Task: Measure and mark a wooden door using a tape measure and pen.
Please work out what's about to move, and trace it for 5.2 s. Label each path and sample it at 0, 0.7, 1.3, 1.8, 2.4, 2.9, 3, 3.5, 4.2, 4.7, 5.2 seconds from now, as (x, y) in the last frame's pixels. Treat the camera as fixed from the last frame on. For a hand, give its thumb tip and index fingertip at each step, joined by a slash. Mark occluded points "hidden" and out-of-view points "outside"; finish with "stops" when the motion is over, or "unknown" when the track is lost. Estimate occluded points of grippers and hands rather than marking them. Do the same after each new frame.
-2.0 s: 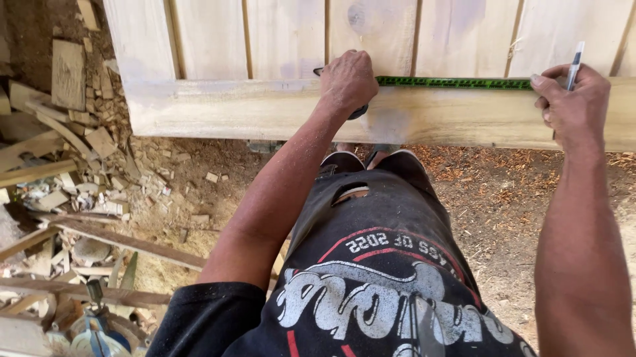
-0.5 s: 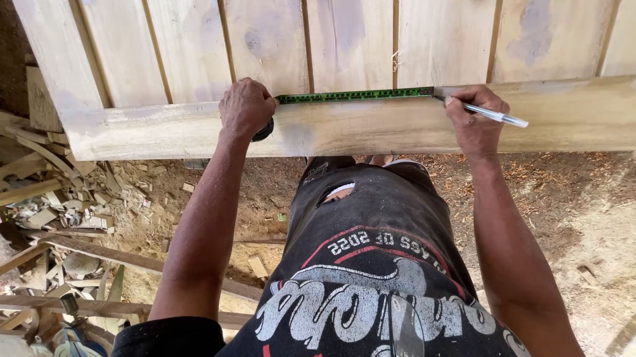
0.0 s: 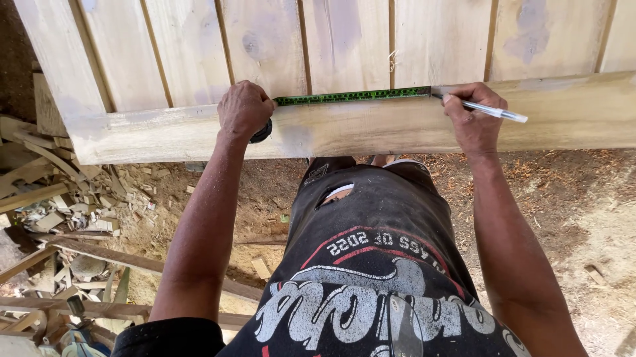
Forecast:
green tape measure with black case: (341, 96) (340, 97) (340, 97) (343, 99) (348, 206) (296, 220) (294, 221) (343, 167) (449, 81) (459, 78) (464, 80)
clear ballpoint pen: (482, 108) (487, 106) (486, 105) (513, 78) (387, 151) (233, 173) (229, 169) (442, 131) (567, 55) (589, 43) (593, 45)
left hand: (272, 105)/(267, 105) (272, 106)/(267, 105) (272, 106)/(267, 105) (274, 108)/(269, 104) (322, 217)/(321, 214) (279, 236)/(279, 231) (275, 238)/(275, 235) (286, 185)/(285, 182) (374, 89)/(367, 89) (384, 88)/(376, 89) (389, 88)/(380, 90)
right hand: (451, 96)/(451, 96) (457, 94)/(455, 92) (459, 94)/(457, 92) (477, 74)/(469, 85) (396, 153)/(388, 146) (246, 179)/(243, 169) (237, 178)/(235, 167) (429, 142)/(442, 128) (551, 73)/(558, 74) (567, 65)/(571, 68) (574, 67)/(577, 69)

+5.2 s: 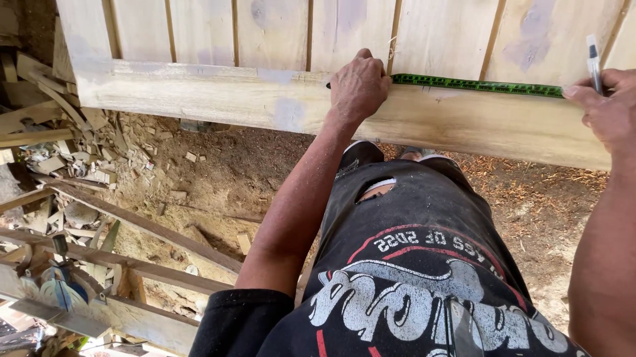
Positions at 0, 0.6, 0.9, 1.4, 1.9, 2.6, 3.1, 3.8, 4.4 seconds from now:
clear ballpoint pen: (595, 68) (596, 71) (631, 69) outside outside outside outside stops
right hand: (572, 88)/(576, 92) (568, 93)/(574, 94) (598, 79)/(604, 80) outside/(625, 113) (608, 106)/(603, 104) (605, 104)/(601, 103) (617, 102)/(614, 101) (616, 103)/(613, 102) (615, 106)/(611, 106)

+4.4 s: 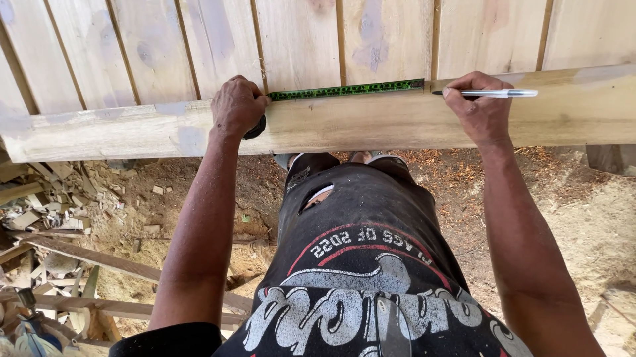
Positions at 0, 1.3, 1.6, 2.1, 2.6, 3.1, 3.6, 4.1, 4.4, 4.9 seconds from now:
green tape measure with black case: (336, 90) (455, 80) (465, 77) (467, 78) (472, 83) (463, 84) (459, 83) (457, 81) (454, 80) (445, 82)
clear ballpoint pen: (485, 93) (590, 50) (598, 44) (598, 43) (625, 42) outside outside outside outside outside
left hand: (268, 101)/(261, 100) (375, 90)/(366, 91) (384, 87)/(376, 89) (387, 88)/(377, 90) (381, 89)/(374, 91) (386, 93)/(376, 94) (384, 92)/(373, 93) (384, 92)/(374, 92) (379, 92)/(371, 94) (378, 94)/(366, 99)
right hand: (451, 87)/(450, 87) (570, 65)/(567, 71) (577, 64)/(575, 68) (578, 65)/(578, 68) (606, 66)/(606, 64) outside (614, 75)/(617, 72) (614, 75)/(615, 73) (611, 75)/(613, 73) (608, 79)/(608, 79)

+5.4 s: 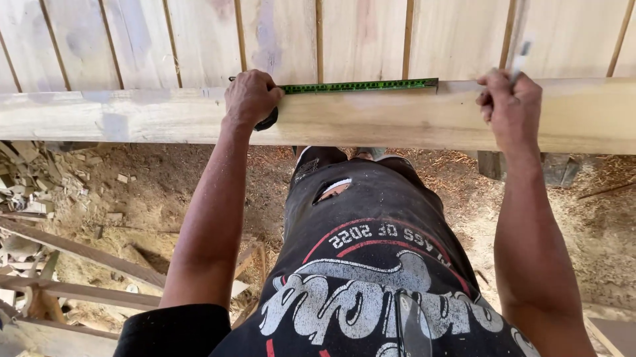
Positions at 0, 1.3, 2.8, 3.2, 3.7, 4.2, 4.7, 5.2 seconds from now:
green tape measure with black case: (348, 86) (347, 87) (458, 89) (469, 86) (473, 86) (472, 89) (463, 91) (457, 90)
clear ballpoint pen: (519, 61) (502, 90) (572, 69) (585, 64) (590, 62) (587, 67) outside outside
left hand: (281, 94)/(275, 93) (282, 94)/(275, 94) (389, 95)/(381, 93) (397, 88)/(387, 92) (399, 88)/(390, 90) (396, 90)/(388, 92) (387, 92)/(380, 95) (389, 96)/(380, 94)
right hand: (501, 70)/(485, 85) (465, 90)/(465, 87) (562, 89)/(567, 91) (574, 84)/(578, 86) (578, 84)/(582, 87) (580, 89)/(586, 87) outside outside/(633, 97)

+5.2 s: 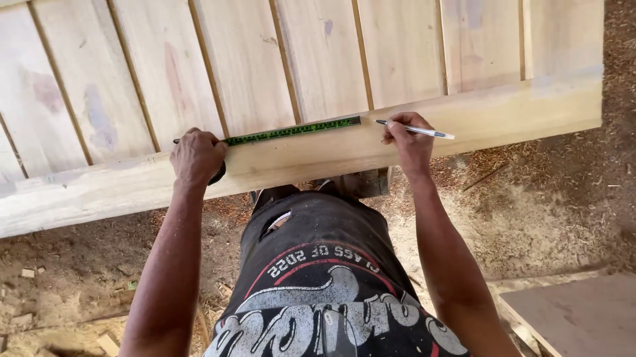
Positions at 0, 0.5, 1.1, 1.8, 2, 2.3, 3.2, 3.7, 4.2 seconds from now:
green tape measure with black case: (283, 132) (282, 131) (290, 129) (284, 128) (284, 128) (284, 129) (323, 122) (374, 114) (390, 107)
clear ballpoint pen: (415, 130) (403, 124) (400, 127) (400, 122) (404, 121) (403, 121) (456, 109) (483, 85) (500, 77)
left hand: (223, 148)/(217, 147) (223, 148)/(217, 148) (221, 147)/(220, 151) (223, 149)/(218, 148) (224, 148)/(218, 147) (225, 148)/(218, 147) (263, 143)/(259, 140) (312, 128)/(306, 123) (330, 123)/(323, 121)
right hand: (390, 121)/(389, 119) (380, 118)/(382, 119) (373, 119)/(375, 119) (374, 118)/(375, 118) (376, 118)/(378, 119) (378, 116)/(380, 118) (430, 108)/(417, 116) (458, 95)/(457, 94) (471, 90)/(473, 90)

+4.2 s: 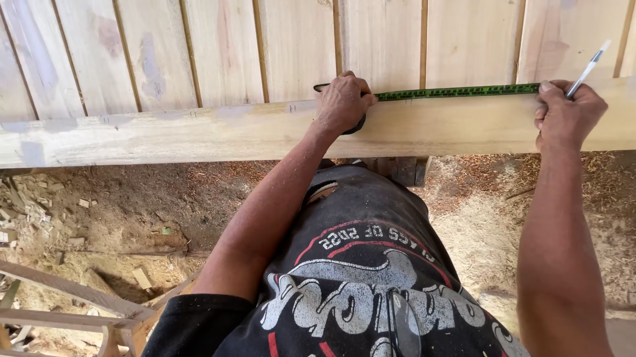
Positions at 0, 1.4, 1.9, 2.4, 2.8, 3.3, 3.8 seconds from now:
green tape measure with black case: (444, 92) (441, 93) (434, 95) (425, 96) (426, 99) (435, 95) (431, 94)
clear ballpoint pen: (585, 72) (452, 264) (625, 227) outside outside outside outside
left hand: (374, 102)/(367, 99) (368, 101)/(357, 99) (368, 104)/(359, 105) (362, 106)/(355, 106) (356, 107)/(357, 109) (363, 106)/(361, 105) (366, 105)/(360, 105)
right hand: (544, 85)/(547, 85) (455, 257)/(443, 253) (630, 206)/(613, 203) outside outside outside outside

